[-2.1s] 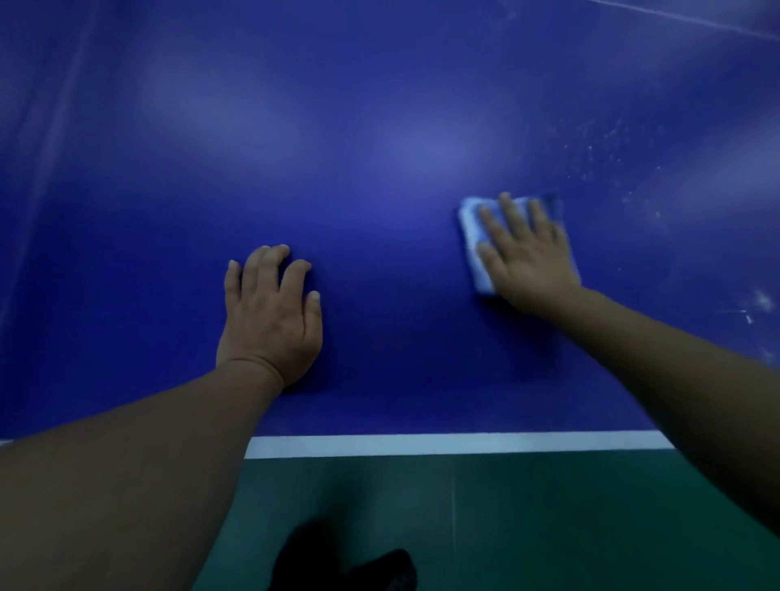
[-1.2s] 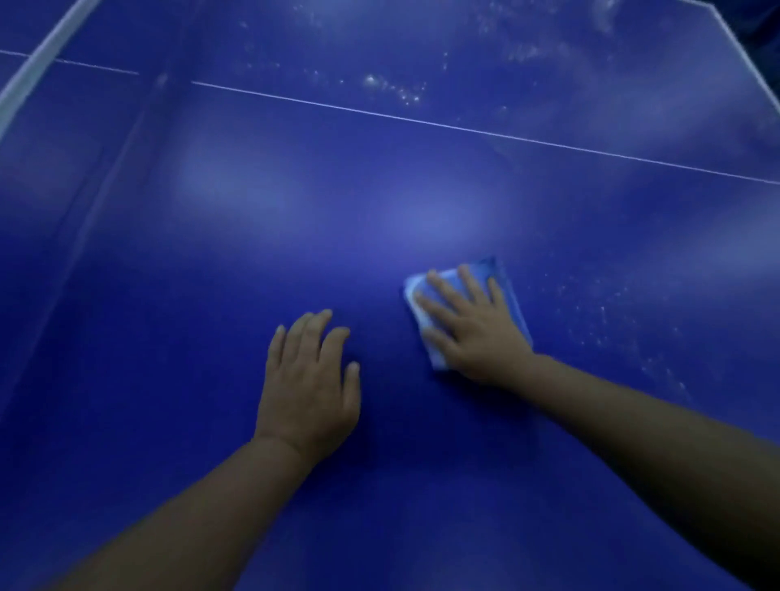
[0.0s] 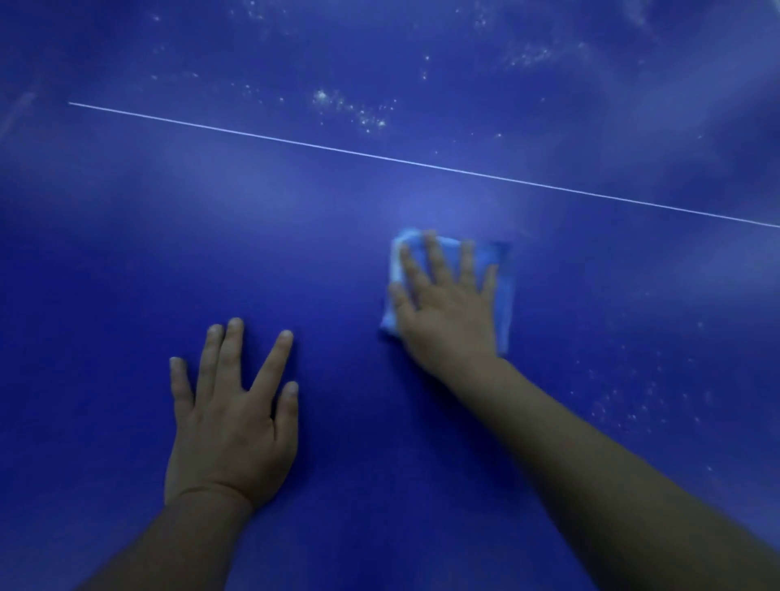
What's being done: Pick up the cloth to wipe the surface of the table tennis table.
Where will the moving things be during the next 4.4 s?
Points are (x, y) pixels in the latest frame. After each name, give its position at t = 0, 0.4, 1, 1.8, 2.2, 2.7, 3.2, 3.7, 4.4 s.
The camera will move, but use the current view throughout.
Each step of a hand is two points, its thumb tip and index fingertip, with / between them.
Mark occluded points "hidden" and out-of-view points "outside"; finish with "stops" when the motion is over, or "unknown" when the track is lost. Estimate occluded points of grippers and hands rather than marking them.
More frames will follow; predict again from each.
light blue folded cloth: (448, 290) (497, 255) (520, 221) (605, 223) (588, 331) (575, 488) (636, 572) outside outside
left hand: (288, 383)/(278, 331) (288, 383)/(280, 337) (288, 384)/(278, 339) (286, 382)/(276, 338) (291, 383)/(277, 336) (312, 447)/(277, 383) outside/(415, 550) outside/(412, 549) outside/(420, 552)
right hand: (410, 284)/(421, 241) (461, 239)/(481, 204) (482, 212)/(510, 172) (557, 221)/(567, 184) (547, 349)/(533, 306) (535, 534)/(502, 477) outside/(559, 548) outside/(584, 524) outside

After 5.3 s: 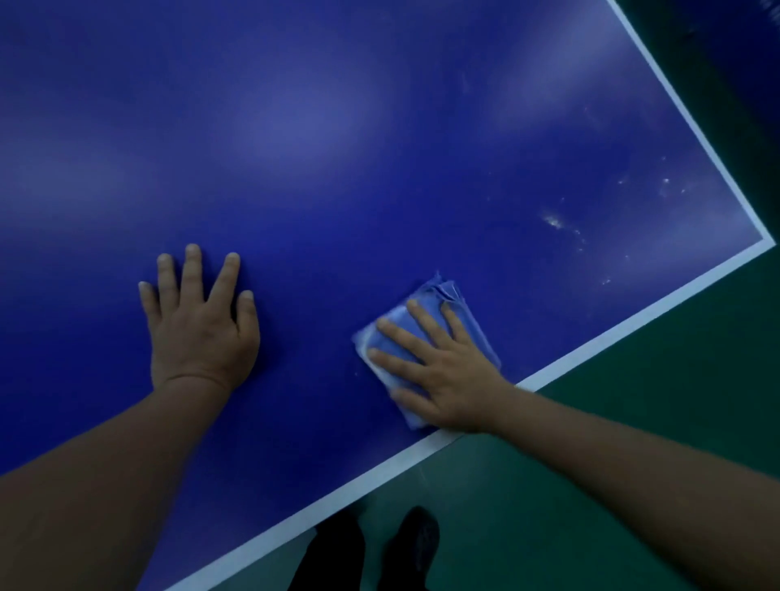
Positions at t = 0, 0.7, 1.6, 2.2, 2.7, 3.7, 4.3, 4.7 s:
light blue folded cloth: (427, 351) (493, 334) (509, 265) (577, 294) (661, 269) (680, 233) (652, 192) (593, 221)
left hand: (242, 293)/(223, 255) (243, 291)/(225, 253) (245, 293)/(225, 254) (246, 289)/(206, 255) (498, 360)/(458, 332) (490, 358)/(447, 334) (487, 358)/(447, 336) (486, 360)/(446, 341)
right hand: (396, 374)/(376, 331) (477, 376)/(438, 351) (465, 256)/(480, 223) (533, 290)/(539, 253) (616, 270)/(619, 233) (640, 239)/(635, 208) (614, 183)/(624, 156) (559, 239)/(540, 206)

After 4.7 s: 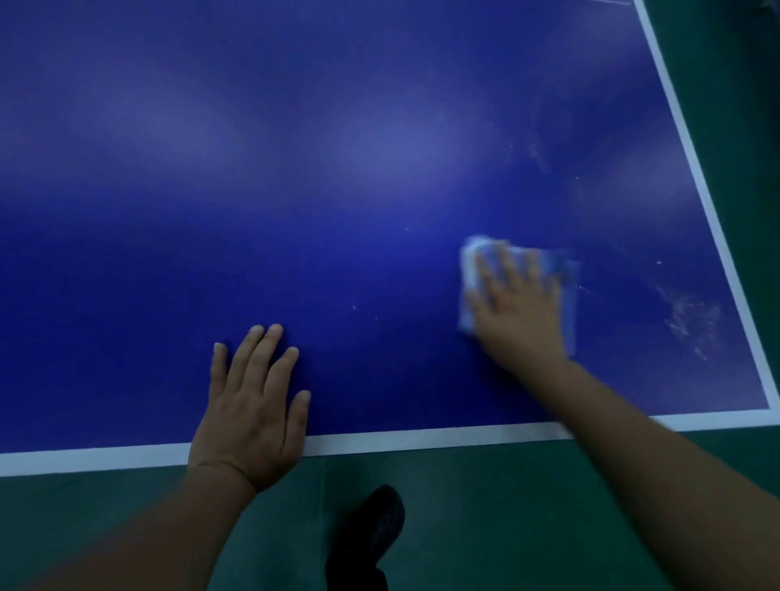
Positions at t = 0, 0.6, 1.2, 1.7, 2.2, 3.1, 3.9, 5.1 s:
light blue folded cloth: (518, 295) (428, 227) (389, 302) (244, 389) (316, 351) (491, 185) (458, 192) (537, 103)
left hand: (301, 391)/(287, 357) (304, 382)/(286, 357) (221, 408)/(204, 373) (118, 428)/(84, 398) (166, 396)/(143, 364) (285, 268)/(273, 230) (275, 245)/(257, 216) (252, 99)/(239, 77)
right hand: (468, 299)/(468, 259) (381, 238)/(383, 200) (352, 337)/(328, 300) (232, 430)/(185, 409) (284, 371)/(259, 332) (460, 174)/(475, 137) (412, 196)/(414, 165) (500, 94)/(518, 73)

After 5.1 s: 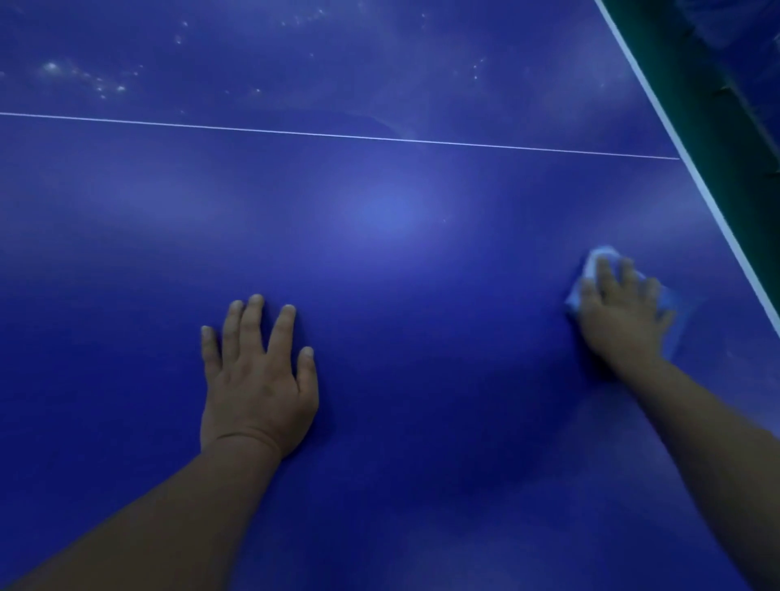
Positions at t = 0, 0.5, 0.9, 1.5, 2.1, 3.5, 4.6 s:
light blue folded cloth: (625, 305) (420, 246) (460, 246) (310, 206) (437, 188) (573, 169) (601, 428)
left hand: (305, 348)/(282, 304) (304, 349)/(281, 314) (306, 349)/(281, 315) (303, 352)/(281, 317) (311, 341)/(280, 320) (300, 349)/(280, 315) outside/(297, 539)
right hand: (580, 290)/(593, 261) (376, 265)/(367, 225) (434, 248)/(428, 215) (266, 223)/(259, 183) (405, 192)/(406, 157) (536, 169)/(538, 140) (560, 433)/(544, 384)

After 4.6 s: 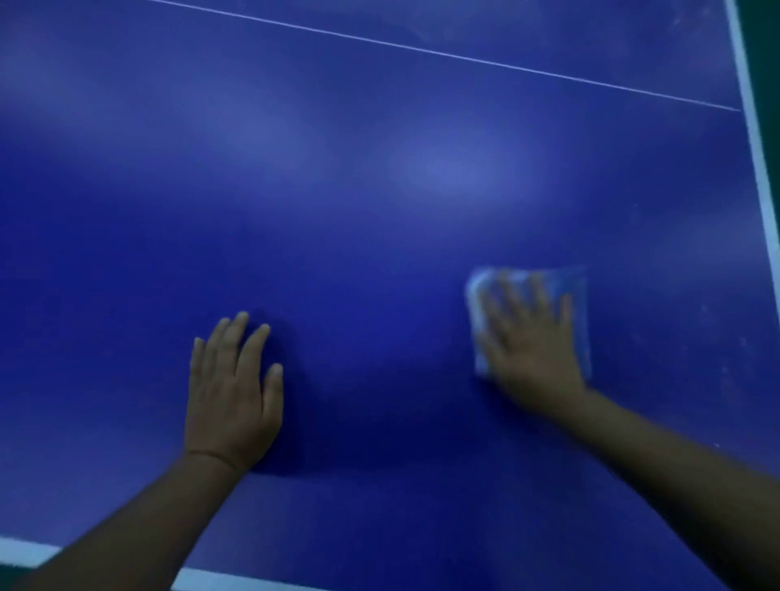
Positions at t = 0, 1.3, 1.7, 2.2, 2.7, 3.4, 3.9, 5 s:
light blue folded cloth: (529, 323) (477, 527) (501, 568) (541, 542) outside outside outside outside
left hand: (274, 361)/(258, 331) (288, 466)/(288, 413) (329, 551)/(330, 487) (341, 551)/(328, 486) (551, 581)/(511, 517) (546, 576)/(505, 511) (544, 572)/(509, 510) (537, 586)/(511, 518)
right hand: (491, 320)/(490, 279) (430, 543)/(416, 489) (445, 559)/(457, 499) (494, 520)/(519, 467) (757, 575)/outside outside outside outside

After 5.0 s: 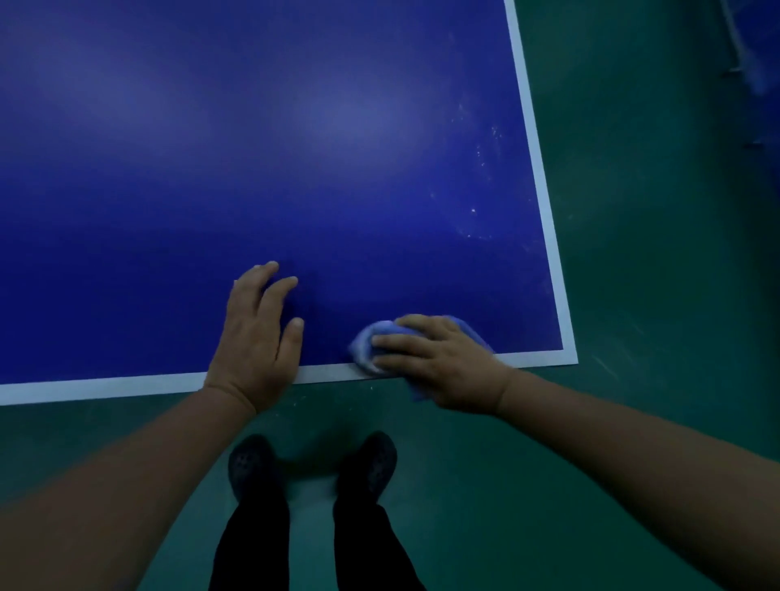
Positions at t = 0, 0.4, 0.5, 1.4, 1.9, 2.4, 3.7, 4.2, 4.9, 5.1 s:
light blue folded cloth: (417, 353) (392, 350) (461, 332) (547, 270) (352, 249) (436, 285) (524, 273) (466, 238) (436, 186) (502, 119)
left hand: (297, 317)/(289, 287) (282, 315)/(271, 293) (291, 315)/(278, 294) (291, 317)/(273, 295) (287, 311)/(263, 282) (290, 313)/(268, 292) (292, 313)/(269, 291) (314, 231)/(292, 225) (311, 228)/(281, 212) (312, 227)/(280, 211)
right hand: (413, 375)/(378, 352) (371, 360)/(357, 337) (436, 341)/(431, 319) (545, 285)/(556, 265) (331, 268)/(324, 220) (421, 296)/(409, 258) (501, 274)/(511, 246) (451, 246)/(459, 208) (427, 184)/(426, 148) (484, 129)/(489, 104)

